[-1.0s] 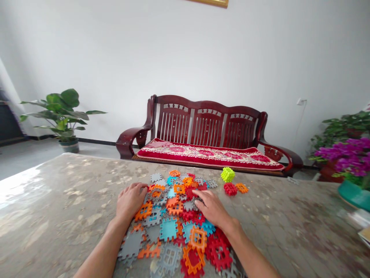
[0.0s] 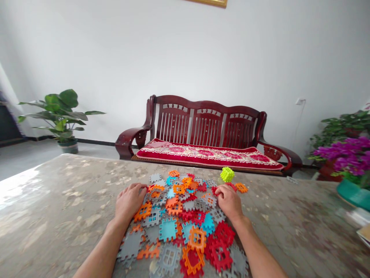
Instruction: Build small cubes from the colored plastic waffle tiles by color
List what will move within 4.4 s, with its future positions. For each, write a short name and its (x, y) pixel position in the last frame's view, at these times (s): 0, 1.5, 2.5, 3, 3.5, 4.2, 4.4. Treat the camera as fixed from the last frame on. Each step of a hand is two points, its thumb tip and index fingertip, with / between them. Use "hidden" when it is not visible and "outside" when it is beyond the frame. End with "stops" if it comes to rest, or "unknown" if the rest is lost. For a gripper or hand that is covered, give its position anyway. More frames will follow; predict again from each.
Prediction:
red waffle tile: (215, 190) (217, 193) (232, 186) stops
right hand: (223, 194)/(216, 195) (219, 197)/(218, 190) (234, 187)/(237, 180) (232, 188)/(235, 180) (232, 187)/(234, 181) (230, 191)/(237, 180) (230, 191)/(236, 181)

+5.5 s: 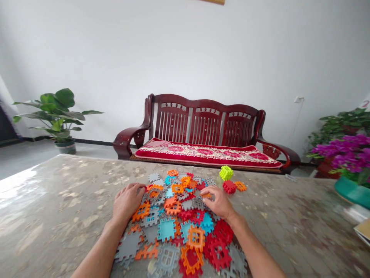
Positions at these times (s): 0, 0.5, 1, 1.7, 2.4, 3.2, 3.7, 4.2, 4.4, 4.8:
red waffle tile: (187, 215) (187, 215) (189, 204) (214, 190) (212, 192) (231, 185) stops
right hand: (206, 200)/(201, 197) (207, 221)/(194, 215) (197, 201)/(196, 200) (216, 188)/(213, 183) (211, 199)/(209, 187) (230, 185)/(237, 178) (229, 186)/(235, 179) stops

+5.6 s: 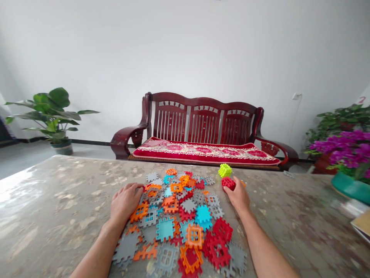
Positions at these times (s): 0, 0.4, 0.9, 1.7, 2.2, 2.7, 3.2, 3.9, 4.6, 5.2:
right hand: (226, 186)/(233, 177) (226, 185)/(233, 177) (226, 186)/(233, 177) (226, 184)/(223, 181) (216, 193)/(212, 191) (210, 196)/(206, 194) (209, 195)/(205, 192) (206, 196)/(202, 190) (208, 197)/(203, 194) (209, 195)/(206, 191)

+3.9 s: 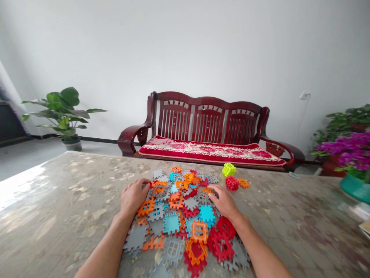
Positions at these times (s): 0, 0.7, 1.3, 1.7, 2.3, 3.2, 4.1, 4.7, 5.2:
gray waffle tile: (240, 253) (240, 253) (240, 253) (240, 253) (240, 253) (227, 225) (224, 275) stops
bunch of mixed-color waffle tiles: (183, 215) (183, 215) (183, 215) (183, 215) (183, 215) (181, 205) (183, 203) (181, 198) (179, 200)
left hand: (149, 184)/(150, 184) (150, 183)/(152, 178) (147, 183)/(151, 178) (147, 182)/(149, 178) (142, 182)/(145, 179) (200, 269)/(205, 230) (196, 217)/(194, 222) (178, 179)/(175, 173) (204, 235)/(202, 205)
right hand: (210, 194)/(207, 188) (212, 195)/(207, 191) (213, 192)/(210, 189) (214, 192)/(211, 189) (219, 199)/(214, 189) (220, 237)/(217, 205) (215, 203)/(216, 191) (200, 188)/(205, 174) (213, 191)/(215, 188)

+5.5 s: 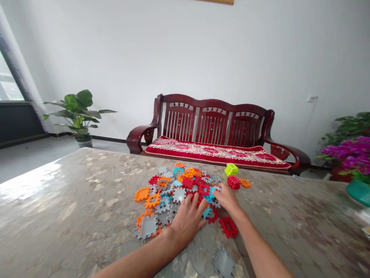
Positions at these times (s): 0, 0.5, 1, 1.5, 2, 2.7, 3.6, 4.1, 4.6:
red waffle tile: (228, 226) (228, 226) (228, 226) (228, 226) (228, 226) (228, 226) (228, 226) (228, 226) (228, 200)
gray waffle tile: (223, 263) (223, 263) (223, 263) (223, 263) (222, 233) (221, 208) hidden hidden (223, 208)
left hand: (206, 223)/(206, 201) (201, 212)/(206, 204) (190, 182)/(194, 174) (176, 198)/(179, 179) (169, 241)/(185, 212) (187, 201)/(192, 189) (151, 177)/(153, 177) stops
right hand: (213, 192)/(215, 188) (210, 192)/(209, 193) (199, 178)/(199, 180) (206, 200)/(206, 184) (214, 224)/(215, 203) (221, 190)/(218, 185) (210, 200)/(211, 198) (206, 219)/(203, 204) (231, 194)/(229, 187)

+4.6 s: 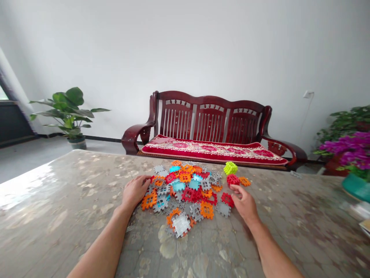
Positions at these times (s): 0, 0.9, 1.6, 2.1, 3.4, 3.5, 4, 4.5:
red waffle tile: (228, 199) (230, 194) (228, 195) (232, 183) (233, 179) stops
right hand: (231, 194)/(229, 186) (228, 197)/(230, 186) (232, 201)/(227, 187) (232, 190)/(235, 180) (232, 179)/(240, 173) (232, 180)/(241, 173) (233, 178)/(242, 170) (213, 194)/(213, 192)

